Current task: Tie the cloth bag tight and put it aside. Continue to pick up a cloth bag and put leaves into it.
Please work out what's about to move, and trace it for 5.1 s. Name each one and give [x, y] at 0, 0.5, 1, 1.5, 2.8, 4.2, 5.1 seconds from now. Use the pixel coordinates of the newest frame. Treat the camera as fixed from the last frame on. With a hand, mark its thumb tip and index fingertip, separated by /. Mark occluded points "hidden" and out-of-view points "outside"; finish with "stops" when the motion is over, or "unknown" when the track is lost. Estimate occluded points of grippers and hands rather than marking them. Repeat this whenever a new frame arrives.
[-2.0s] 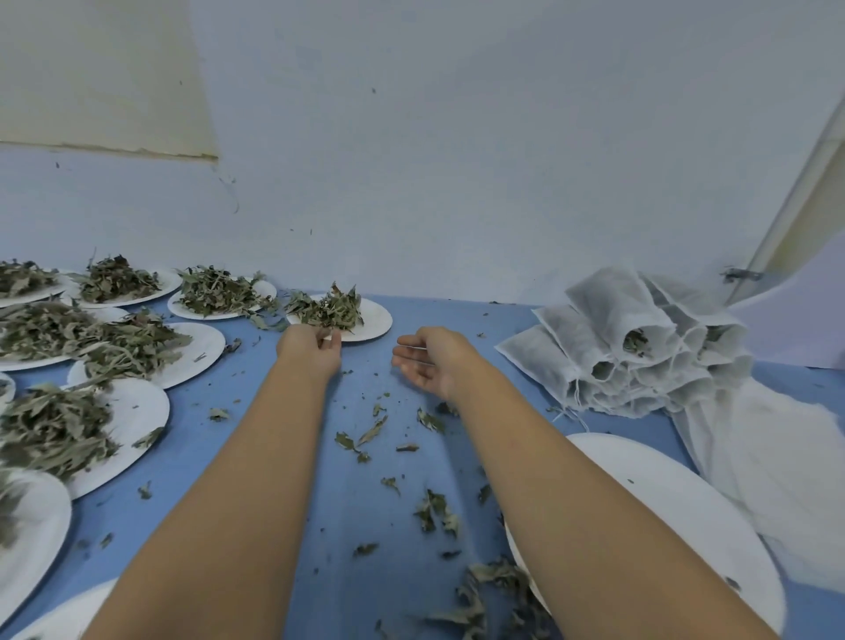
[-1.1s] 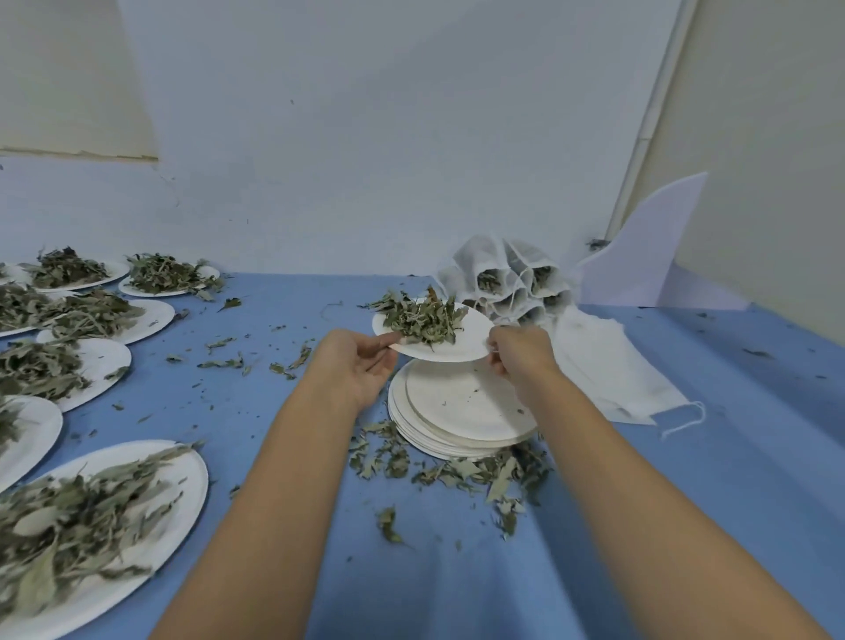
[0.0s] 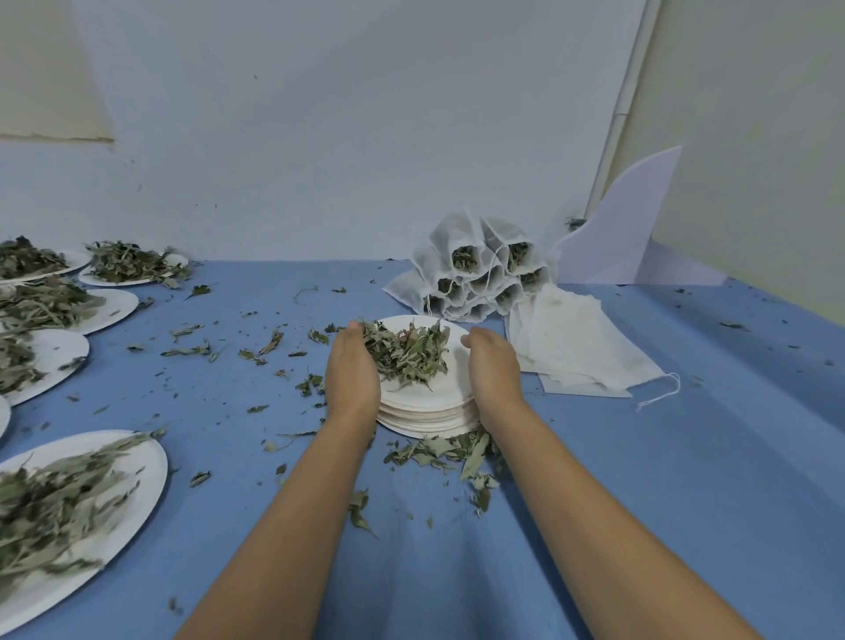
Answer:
white cloth drawstring bag: [581, 338] [581, 338] [581, 338] [586, 329] [384, 261] [391, 278] [371, 292]
bunch of dried leaves: [407, 351] [405, 349] [418, 355] stops
left hand: [348, 323]/[352, 323] [347, 320]/[351, 319] [408, 326]/[402, 322] [427, 279]/[425, 260] [354, 258]/[353, 259] [373, 287]/[379, 275] [333, 292]/[333, 280]
right hand: [469, 340]/[467, 335] [465, 334]/[464, 323] [434, 320]/[429, 311] [549, 353]/[553, 358] [437, 241]/[408, 253] [391, 287]/[384, 278] [391, 298]/[399, 279]

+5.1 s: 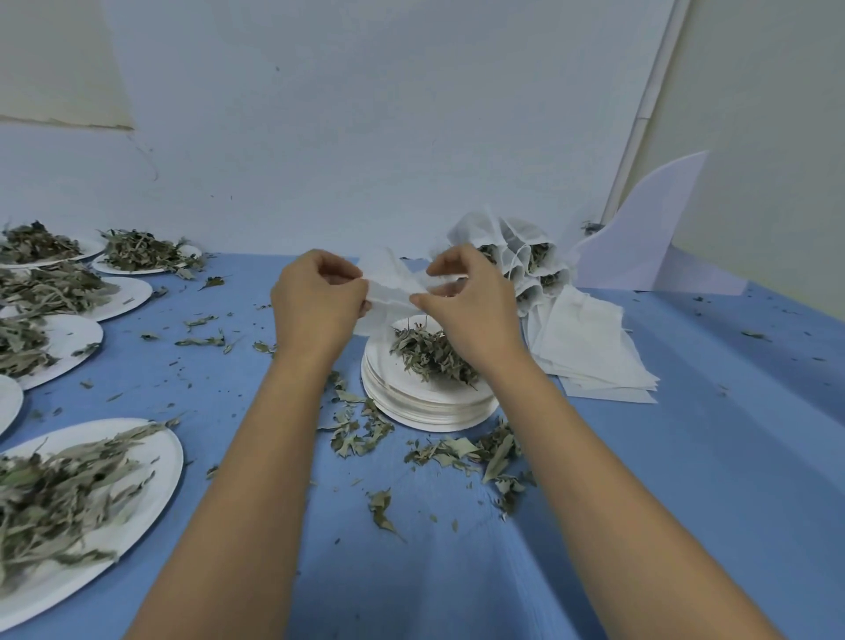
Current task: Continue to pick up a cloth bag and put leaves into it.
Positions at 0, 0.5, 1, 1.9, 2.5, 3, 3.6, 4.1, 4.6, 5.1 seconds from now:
white cloth drawstring bag: [391, 288] [403, 288] [406, 295] [406, 302] [415, 312] [365, 285] [364, 276] [333, 287] [354, 283] [353, 284]
bunch of dried leaves: [433, 354] [433, 354] [433, 354] [442, 339] [444, 293] [430, 316] [439, 302] [416, 296] [434, 302] [437, 321]
left hand: [356, 284]/[357, 272] [383, 265]/[396, 253] [373, 283]/[383, 277] [376, 287]/[386, 281] [393, 300]/[403, 298] [403, 291]/[409, 288] [456, 323]/[430, 292] [424, 300]/[407, 290] [445, 307]/[426, 301] [424, 311]/[421, 299]
right hand: [415, 293]/[425, 273] [406, 285]/[404, 267] [427, 299]/[435, 288] [454, 315]/[461, 314] [439, 292]/[441, 281] [431, 315]/[430, 311] [444, 304]/[430, 304] [435, 306]/[411, 315] [456, 288]/[441, 275] [456, 293]/[443, 286]

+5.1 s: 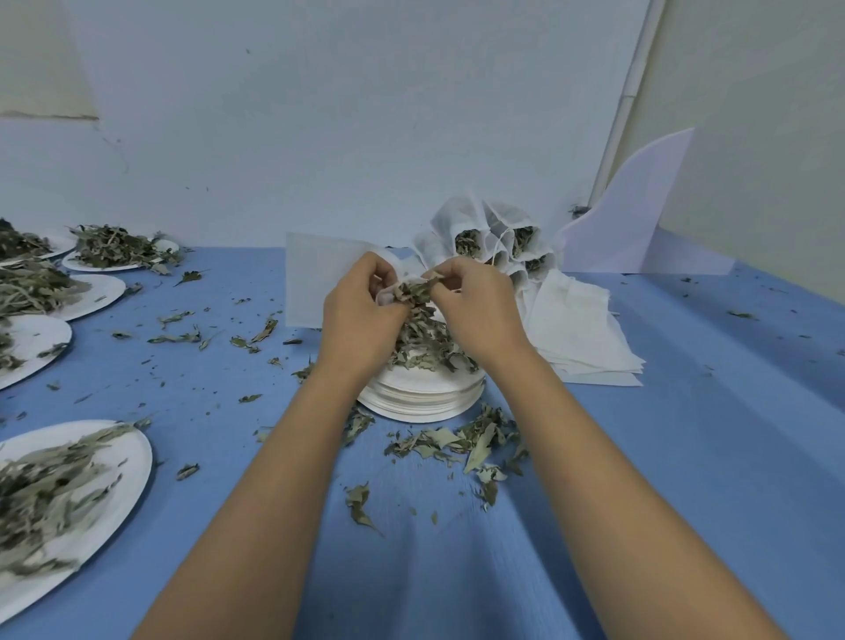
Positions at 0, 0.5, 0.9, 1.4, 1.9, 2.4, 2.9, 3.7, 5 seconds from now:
white cloth drawstring bag: [327, 273] [405, 259] [409, 262] [415, 262] [414, 265] [382, 261] [360, 257] [352, 260] [375, 281]
bunch of dried leaves: [417, 310] [424, 328] [427, 344] [427, 344] [427, 344] [427, 344] [403, 337] [404, 326] [420, 325]
left hand: [402, 300]/[398, 287] [413, 281]/[398, 268] [424, 301]/[410, 271] [408, 275]/[400, 266] [394, 283]/[389, 277] [363, 246]/[358, 255] [346, 251]/[339, 259] [333, 239]/[322, 246] [359, 262]/[350, 268]
right hand: [435, 280]/[422, 273] [442, 281]/[434, 275] [434, 282]/[427, 281] [434, 282]/[428, 283] [424, 279]/[418, 281] [400, 291]/[430, 254] [368, 366]/[384, 302] [372, 333]/[379, 324] [420, 244]/[416, 294]

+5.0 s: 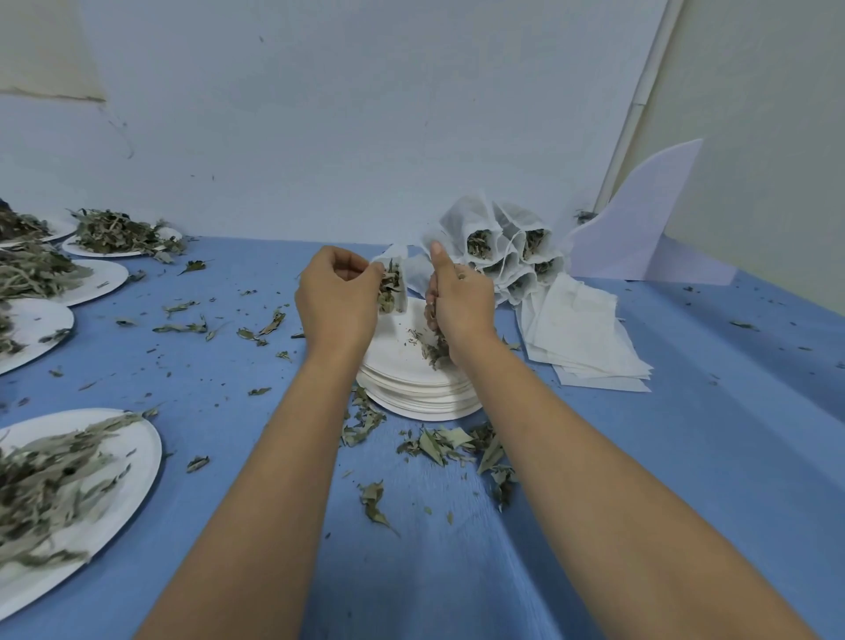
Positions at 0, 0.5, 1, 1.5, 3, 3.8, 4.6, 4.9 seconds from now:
white cloth drawstring bag: [391, 277] [407, 289] [332, 304] [338, 304] [339, 275] [409, 268] [414, 276] [413, 282]
bunch of dried leaves: [434, 323] [466, 294] [449, 279] [430, 278] [424, 310] [423, 313] [423, 319] [418, 304]
left hand: [375, 257]/[367, 263] [398, 273]/[397, 278] [413, 284]/[417, 285] [416, 265]/[421, 273] [424, 296]/[406, 281] [403, 284]/[399, 278] [410, 290]/[398, 273] [389, 276]/[389, 269]
right hand: [435, 242]/[430, 292] [500, 245]/[485, 270] [487, 227]/[468, 255] [451, 232]/[412, 251] [431, 306]/[429, 294] [427, 306]/[422, 301] [433, 303]/[427, 293] [432, 299]/[430, 296]

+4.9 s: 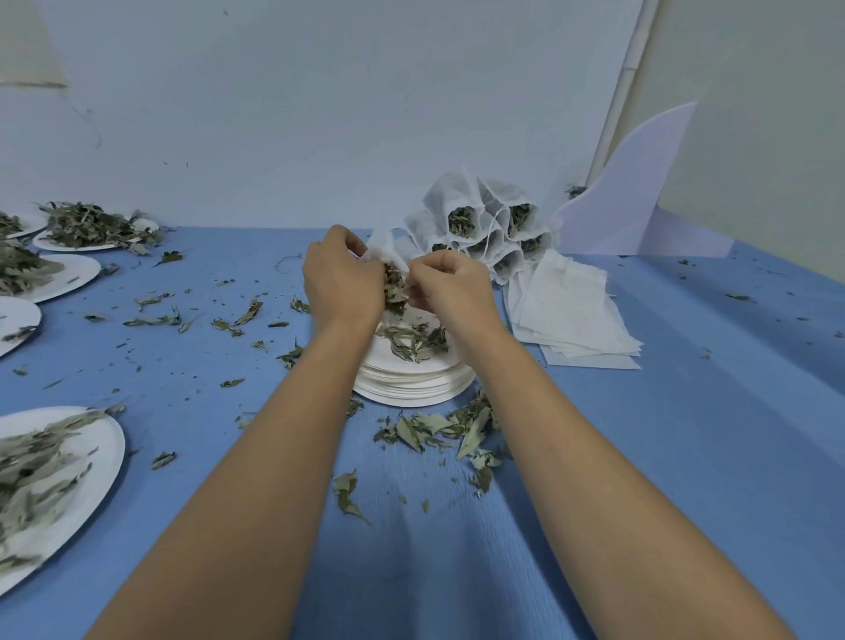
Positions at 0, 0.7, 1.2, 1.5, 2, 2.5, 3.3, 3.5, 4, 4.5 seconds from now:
white cloth drawstring bag: [388, 264] [393, 253] [397, 261] [401, 257] [392, 245] [378, 266] [357, 270] [362, 268] [373, 271] [375, 270]
bunch of dried leaves: [395, 286] [397, 274] [396, 266] [401, 263] [389, 263] [375, 264] [355, 273] [362, 271] [372, 274] [372, 277]
left hand: [364, 258]/[363, 251] [398, 278]/[385, 262] [386, 255]/[383, 240] [407, 270]/[392, 249] [372, 257]/[365, 241] [353, 235]/[355, 238] [333, 250]/[329, 255] [337, 251]/[335, 256] [347, 257]/[346, 263] [347, 261]/[348, 267]
right hand: [409, 280]/[406, 277] [417, 274]/[416, 269] [422, 273]/[414, 271] [422, 278]/[417, 273] [400, 277]/[400, 273] [386, 329]/[451, 340] [371, 302]/[401, 299] [396, 341]/[404, 300] [399, 326]/[405, 311] [401, 314]/[374, 308]

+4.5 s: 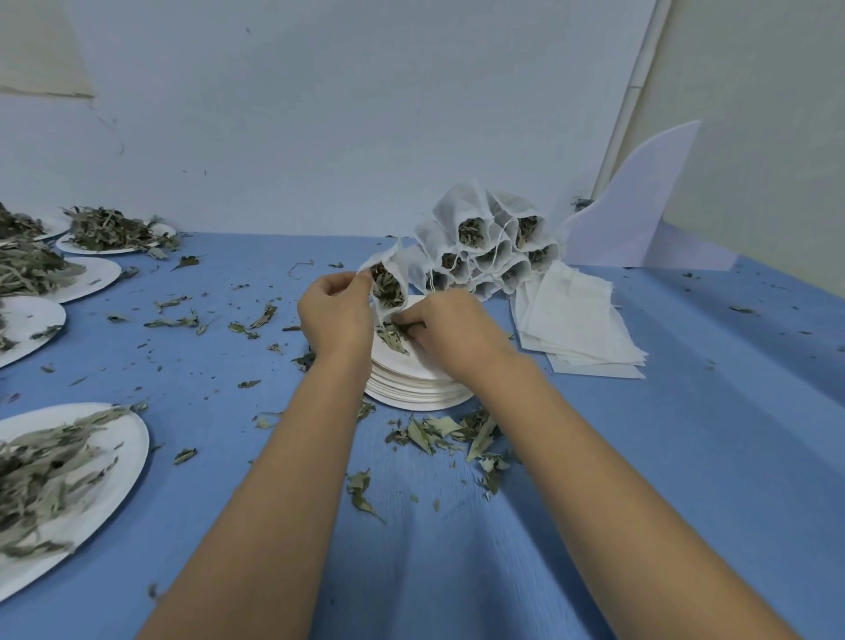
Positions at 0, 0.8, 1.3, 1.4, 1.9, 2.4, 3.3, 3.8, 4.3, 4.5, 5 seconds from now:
white cloth drawstring bag: [388, 277] [364, 240] [335, 240] [331, 237] [386, 279] [326, 286] [350, 269] [337, 275] [407, 265] [398, 278] [403, 273]
bunch of dried leaves: [385, 284] [365, 241] [336, 237] [331, 234] [385, 278] [423, 298] [421, 283] [419, 274] [424, 283] [398, 296] [410, 299]
left hand: [361, 268]/[362, 274] [338, 228]/[336, 229] [305, 227]/[302, 230] [296, 224]/[293, 228] [357, 260]/[354, 259] [405, 268]/[414, 266] [451, 296]/[433, 271] [421, 278]/[409, 264] [423, 286]/[413, 270] [376, 283]/[379, 271] [410, 271]/[389, 272]
right hand: [412, 320]/[386, 314] [432, 329]/[416, 331] [440, 332]/[422, 335] [442, 333]/[424, 334] [438, 280]/[432, 268] [435, 294]/[423, 289] [446, 280]/[432, 278] [449, 273]/[434, 256] [438, 274]/[436, 272] [415, 285]/[412, 289] [422, 279]/[419, 282]

